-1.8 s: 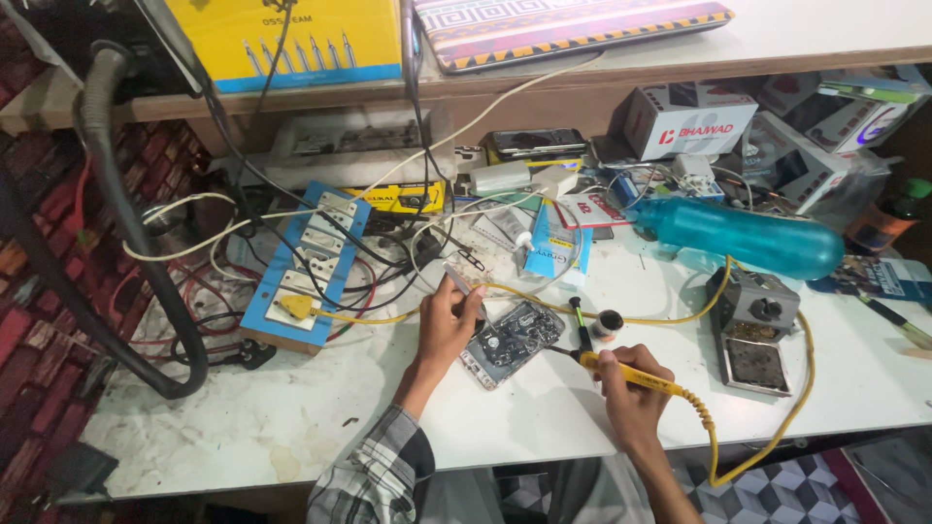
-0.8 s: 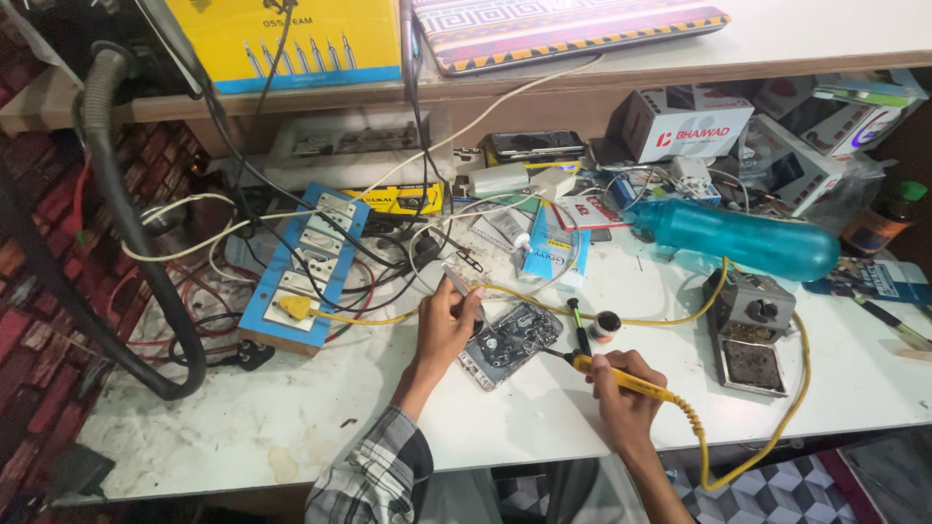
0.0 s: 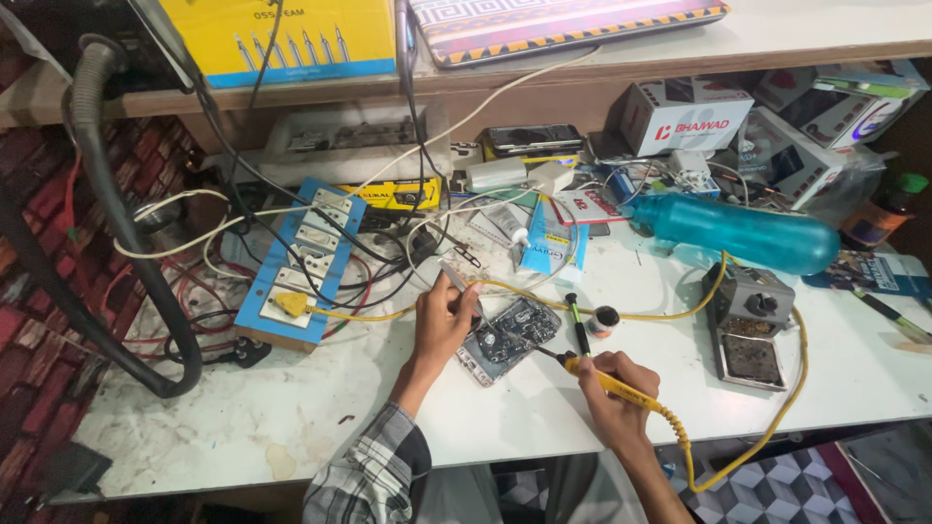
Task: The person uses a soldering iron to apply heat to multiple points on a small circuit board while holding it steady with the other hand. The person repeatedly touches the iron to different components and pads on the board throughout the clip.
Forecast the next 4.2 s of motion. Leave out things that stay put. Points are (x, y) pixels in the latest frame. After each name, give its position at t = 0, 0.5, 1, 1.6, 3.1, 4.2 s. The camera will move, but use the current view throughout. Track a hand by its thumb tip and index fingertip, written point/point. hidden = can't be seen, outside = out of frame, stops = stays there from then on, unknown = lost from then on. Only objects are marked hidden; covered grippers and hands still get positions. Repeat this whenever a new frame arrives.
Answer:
yellow soldering iron: (603, 380) (609, 372) (606, 377) (638, 382) (635, 350) (631, 339)
right hand: (583, 360)/(592, 373) (592, 354)/(594, 367) (589, 357)/(595, 373) (627, 362)/(629, 378) (622, 331)/(626, 358) (614, 320)/(620, 353)

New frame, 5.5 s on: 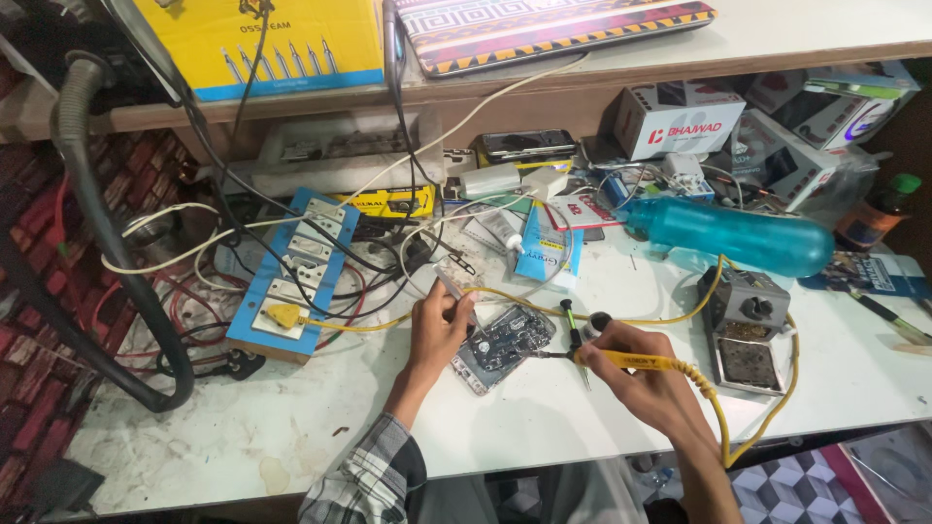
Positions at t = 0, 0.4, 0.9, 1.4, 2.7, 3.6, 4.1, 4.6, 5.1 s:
yellow soldering iron: (617, 360) (623, 346) (614, 378) (630, 387) (629, 408) (626, 406) (623, 406) (625, 402) (632, 392)
right hand: (584, 352)/(593, 360) (603, 328)/(612, 361) (585, 371)/(600, 376) (620, 369)/(619, 389) (623, 386)/(623, 402) (618, 385)/(621, 400) (610, 388)/(612, 396) (617, 385)/(617, 397) (623, 372)/(627, 397)

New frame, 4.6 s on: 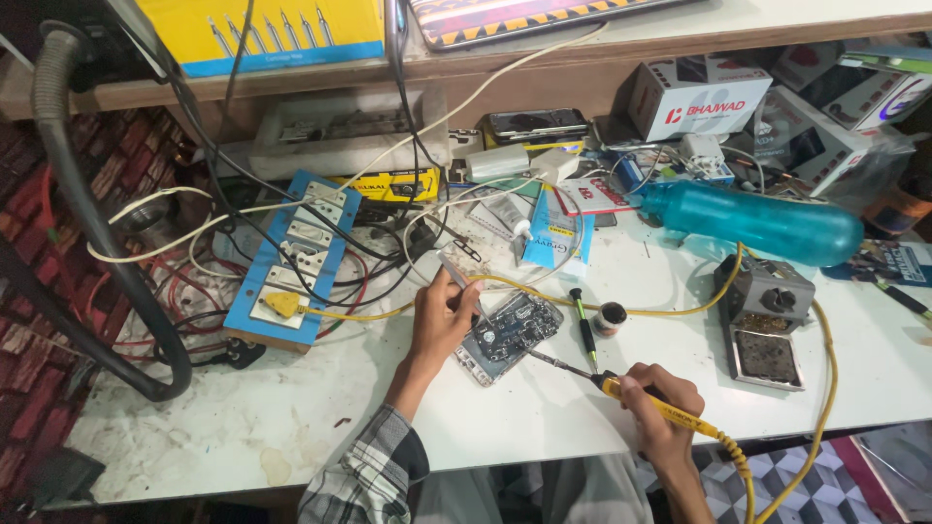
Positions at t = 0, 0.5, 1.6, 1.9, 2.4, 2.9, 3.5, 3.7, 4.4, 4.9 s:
yellow soldering iron: (638, 399) (645, 388) (644, 359) (644, 358) (646, 348) (644, 350) (640, 368) (637, 381) (629, 408) (632, 400)
right hand: (630, 381)/(629, 393) (637, 368)/(640, 393) (632, 339)/(626, 358) (634, 337)/(630, 358) (633, 330)/(631, 352) (630, 329)/(629, 353) (629, 349)/(632, 372) (625, 358)/(626, 378) (609, 379)/(620, 393) (618, 375)/(623, 385)

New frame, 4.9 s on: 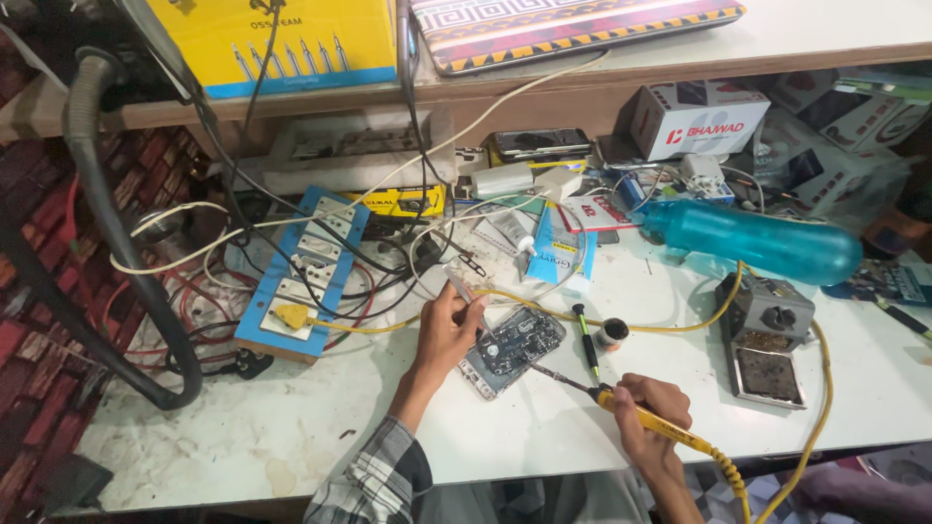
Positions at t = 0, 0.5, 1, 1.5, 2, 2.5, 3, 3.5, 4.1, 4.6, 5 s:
yellow soldering iron: (633, 413) (636, 412) (635, 411) (632, 409) (633, 407) (631, 410) (633, 408) (636, 402) (638, 391) (635, 400) (627, 393)
right hand: (620, 388)/(625, 398) (620, 386)/(628, 398) (617, 384)/(629, 401) (614, 385)/(626, 402) (615, 384)/(626, 397) (612, 388)/(623, 399) (614, 383)/(625, 397) (612, 379)/(622, 390) (612, 380)/(621, 385) (614, 383)/(619, 386) (599, 392)/(607, 378)

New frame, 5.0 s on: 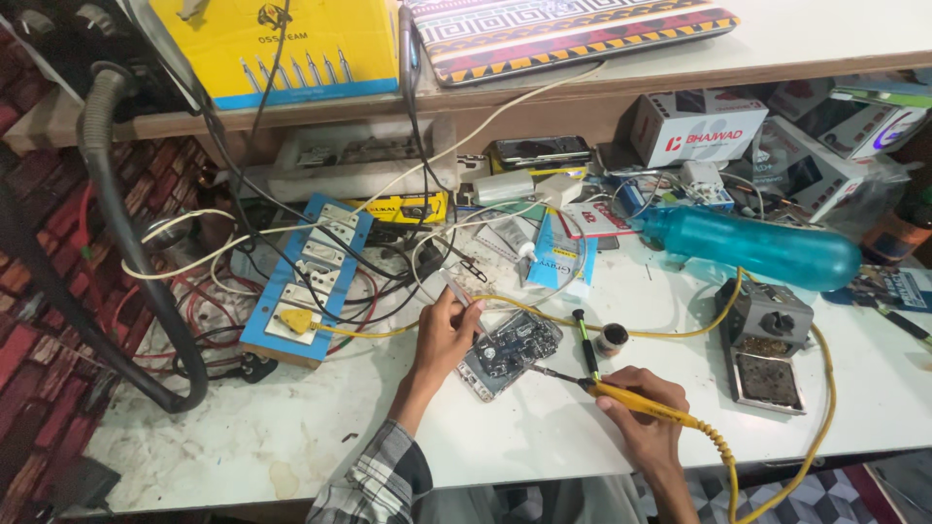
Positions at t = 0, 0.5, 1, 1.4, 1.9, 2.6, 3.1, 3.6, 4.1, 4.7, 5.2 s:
right hand: (598, 397)/(606, 383) (628, 378)/(626, 379) (614, 380)/(614, 382) (617, 381)/(616, 386) (609, 384)/(612, 387) (617, 384)/(616, 391) (615, 382)/(616, 390) (623, 368)/(621, 379) (617, 373)/(618, 385) (614, 379)/(615, 388) (621, 370)/(619, 381)

